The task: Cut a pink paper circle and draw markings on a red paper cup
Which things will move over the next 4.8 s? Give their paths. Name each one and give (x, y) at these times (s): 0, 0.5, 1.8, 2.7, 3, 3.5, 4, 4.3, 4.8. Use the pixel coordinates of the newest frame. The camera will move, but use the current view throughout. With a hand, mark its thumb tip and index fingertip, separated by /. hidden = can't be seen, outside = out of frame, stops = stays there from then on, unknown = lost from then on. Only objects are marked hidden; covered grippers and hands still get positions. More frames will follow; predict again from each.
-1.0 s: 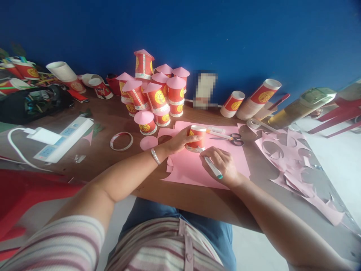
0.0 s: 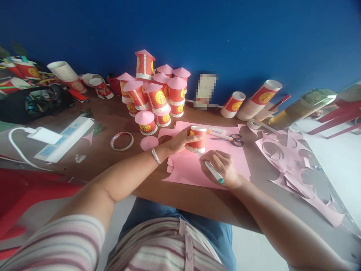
red paper cup with yellow emblem: (197, 139) (197, 139) (197, 140) (196, 137) (199, 136) (198, 138) (197, 138) (193, 131) (198, 135)
left hand: (205, 138)/(205, 137) (205, 138)/(205, 136) (206, 139)/(205, 135) (201, 133)/(202, 132) (201, 131)/(204, 132) (203, 135)/(204, 135) (203, 135)/(204, 134) (194, 125)/(198, 125) (198, 132)/(204, 127)
right hand: (204, 159)/(202, 163) (203, 158)/(201, 163) (203, 158)/(201, 162) (204, 161)/(199, 165) (202, 162)/(199, 167) (201, 161)/(198, 165) (202, 159)/(200, 162) (201, 160)/(198, 161) (198, 163)/(195, 166)

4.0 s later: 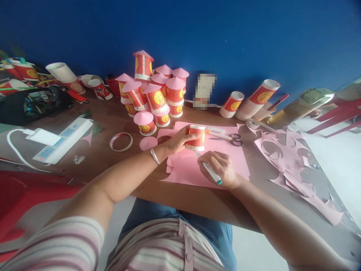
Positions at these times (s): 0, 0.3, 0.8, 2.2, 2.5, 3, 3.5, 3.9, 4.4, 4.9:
red paper cup with yellow emblem: (196, 138) (192, 131) (197, 135) (194, 137) stops
left hand: (202, 135)/(203, 134) (193, 125)/(197, 125) (197, 132)/(203, 127) (204, 136)/(199, 133) stops

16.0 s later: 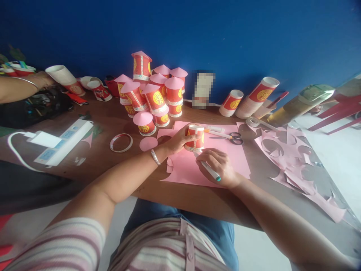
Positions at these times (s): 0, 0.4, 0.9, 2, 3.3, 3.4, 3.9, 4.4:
white marker with green end: (209, 169) (211, 169) (208, 170) (212, 167) (210, 168) (210, 168) (210, 170) (216, 144)
left hand: (203, 138)/(201, 132) (201, 133)/(201, 133) (201, 135)/(200, 133) (199, 133)/(200, 134) (201, 134)/(201, 134) (201, 134)/(201, 134) (202, 135)/(203, 134) (193, 127)/(196, 125)
right hand: (199, 160)/(195, 162) (200, 160)/(196, 162) (198, 162)/(195, 164) (202, 156)/(201, 160) (202, 158)/(199, 160) (201, 158)/(199, 160) (200, 161)/(196, 163) (212, 143)/(207, 137)

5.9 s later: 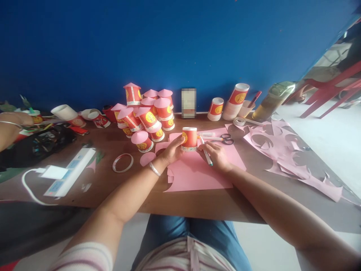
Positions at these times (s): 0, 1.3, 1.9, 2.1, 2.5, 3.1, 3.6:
left hand: (184, 136)/(192, 135) (191, 144)/(195, 134) (188, 141)/(195, 135) (193, 149)/(198, 138) (193, 148)/(198, 137) (193, 146)/(195, 138) (188, 142)/(189, 138)
right hand: (201, 148)/(200, 152) (201, 147)/(200, 151) (202, 148)/(199, 152) (203, 148)/(200, 151) (203, 149)/(199, 151) (202, 152)/(196, 153) (202, 145)/(200, 144)

